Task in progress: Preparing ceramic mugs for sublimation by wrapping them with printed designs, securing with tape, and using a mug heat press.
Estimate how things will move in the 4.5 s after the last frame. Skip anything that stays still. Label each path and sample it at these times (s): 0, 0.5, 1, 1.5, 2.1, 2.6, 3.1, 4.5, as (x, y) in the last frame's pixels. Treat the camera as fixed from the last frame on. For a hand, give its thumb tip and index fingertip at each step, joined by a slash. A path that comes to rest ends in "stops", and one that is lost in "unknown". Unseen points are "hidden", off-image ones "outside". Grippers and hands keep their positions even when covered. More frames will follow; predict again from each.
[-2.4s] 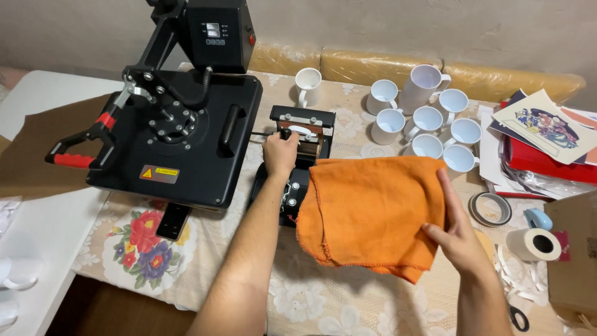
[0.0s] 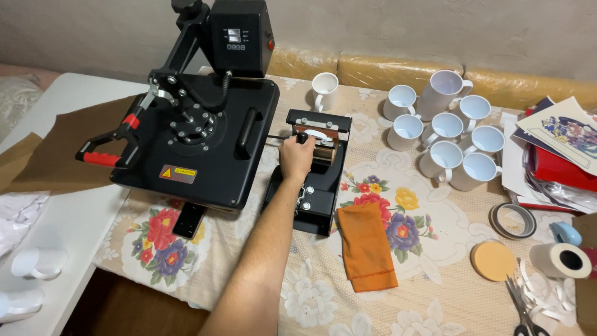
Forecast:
orange cloth: (366, 246) (362, 243) (362, 246) (391, 244) stops
left hand: (308, 139)/(309, 154) (307, 139)/(308, 152) (307, 140)/(308, 153) (309, 140)/(309, 153) (307, 127)/(311, 154) stops
right hand: (334, 322)/(349, 303) (370, 226)/(379, 210) (370, 232)/(382, 224) (371, 236)/(387, 216) stops

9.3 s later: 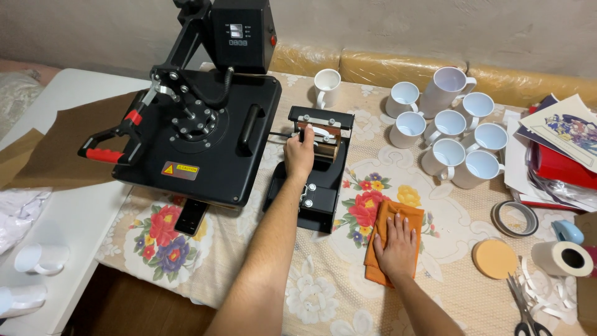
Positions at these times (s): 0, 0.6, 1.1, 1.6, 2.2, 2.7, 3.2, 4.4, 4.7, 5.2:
orange cloth: (394, 242) (394, 242) (394, 243) (393, 242) (396, 241) (395, 240) (388, 216) (330, 215) (332, 204) (331, 201)
right hand: (376, 234)/(389, 216) (377, 234)/(394, 215) (377, 235)/(386, 215) (377, 236)/(387, 215) (361, 227)/(378, 216) (362, 217)/(386, 201) (394, 194)/(394, 198) (331, 207)/(344, 195) (327, 185)/(345, 183) (332, 184)/(346, 172)

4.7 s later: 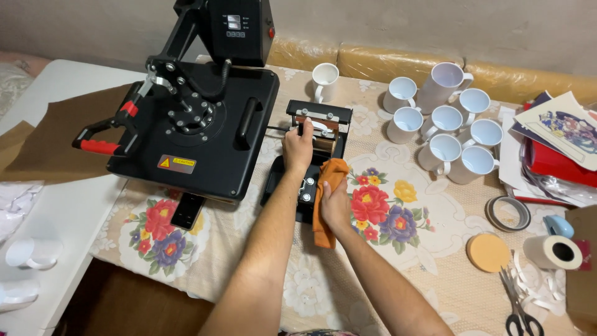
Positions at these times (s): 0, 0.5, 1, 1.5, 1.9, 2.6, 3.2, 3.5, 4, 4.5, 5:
right hand: (325, 182)/(343, 179) (330, 181)/(344, 169) (331, 182)/(343, 169) (332, 183)/(345, 169) (335, 184)/(348, 172) (334, 170)/(343, 177) (336, 172)/(356, 159) (335, 172)/(348, 165) stops

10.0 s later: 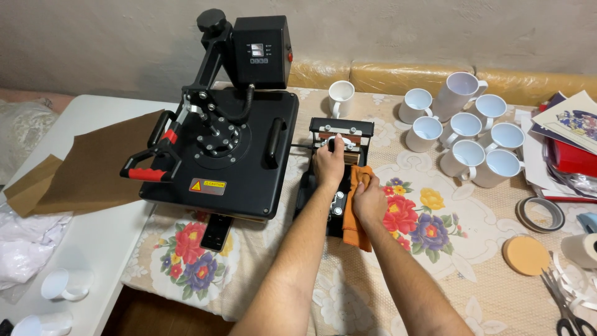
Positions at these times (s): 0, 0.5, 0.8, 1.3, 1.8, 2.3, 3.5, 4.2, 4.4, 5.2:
right hand: (360, 183)/(370, 177) (360, 182)/(370, 176) (361, 183)/(376, 174) (361, 184)/(380, 174) (361, 185)/(380, 173) (361, 184)/(370, 179) (349, 199)/(367, 181) (346, 224)/(343, 202) (351, 225)/(343, 203) (349, 225)/(346, 207)

